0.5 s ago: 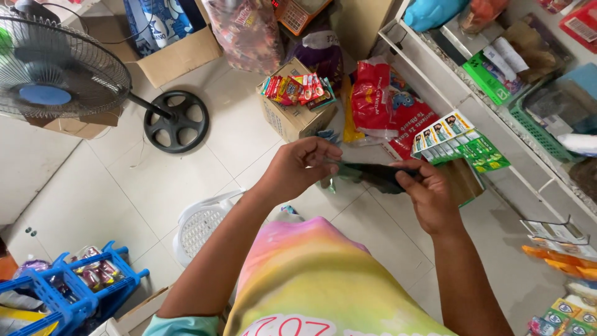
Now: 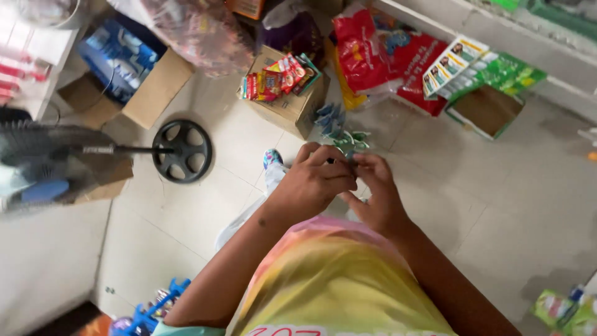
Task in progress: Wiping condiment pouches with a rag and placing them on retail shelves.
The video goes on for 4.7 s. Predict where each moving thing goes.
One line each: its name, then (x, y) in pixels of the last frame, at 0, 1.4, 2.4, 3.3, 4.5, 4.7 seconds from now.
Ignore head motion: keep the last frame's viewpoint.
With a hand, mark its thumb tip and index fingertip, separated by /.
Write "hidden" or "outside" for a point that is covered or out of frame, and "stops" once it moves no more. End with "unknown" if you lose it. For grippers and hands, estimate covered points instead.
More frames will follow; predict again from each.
dark green rag: (352, 166) (314, 215) (310, 221) (312, 219) stops
left hand: (341, 193)/(351, 189) (309, 217)/(311, 214) (295, 221)/(298, 218) (297, 214)/(296, 207) stops
right hand: (346, 193)/(353, 169) (310, 221)/(314, 212) (315, 223)/(316, 219) (324, 220)/(323, 217) stops

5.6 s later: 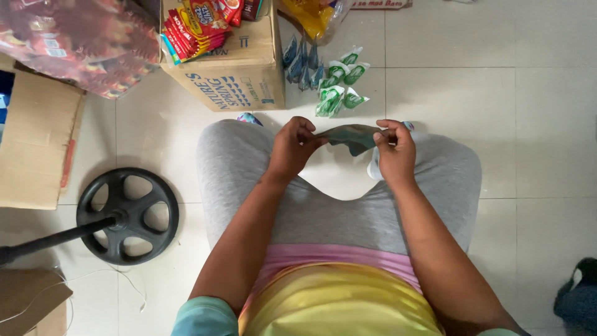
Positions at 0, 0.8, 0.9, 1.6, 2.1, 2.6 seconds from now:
dark green rag: (353, 136) (348, 136) (348, 139) (338, 145) (343, 143) (342, 147)
left hand: (324, 141)/(312, 131) (315, 135)/(312, 126) (315, 135)/(312, 127) (330, 156)/(328, 141) (333, 155)/(329, 141) (335, 156)/(331, 144)
right hand: (374, 135)/(377, 124) (378, 135)/(381, 125) (376, 137)/(379, 127) (341, 160)/(348, 149) stops

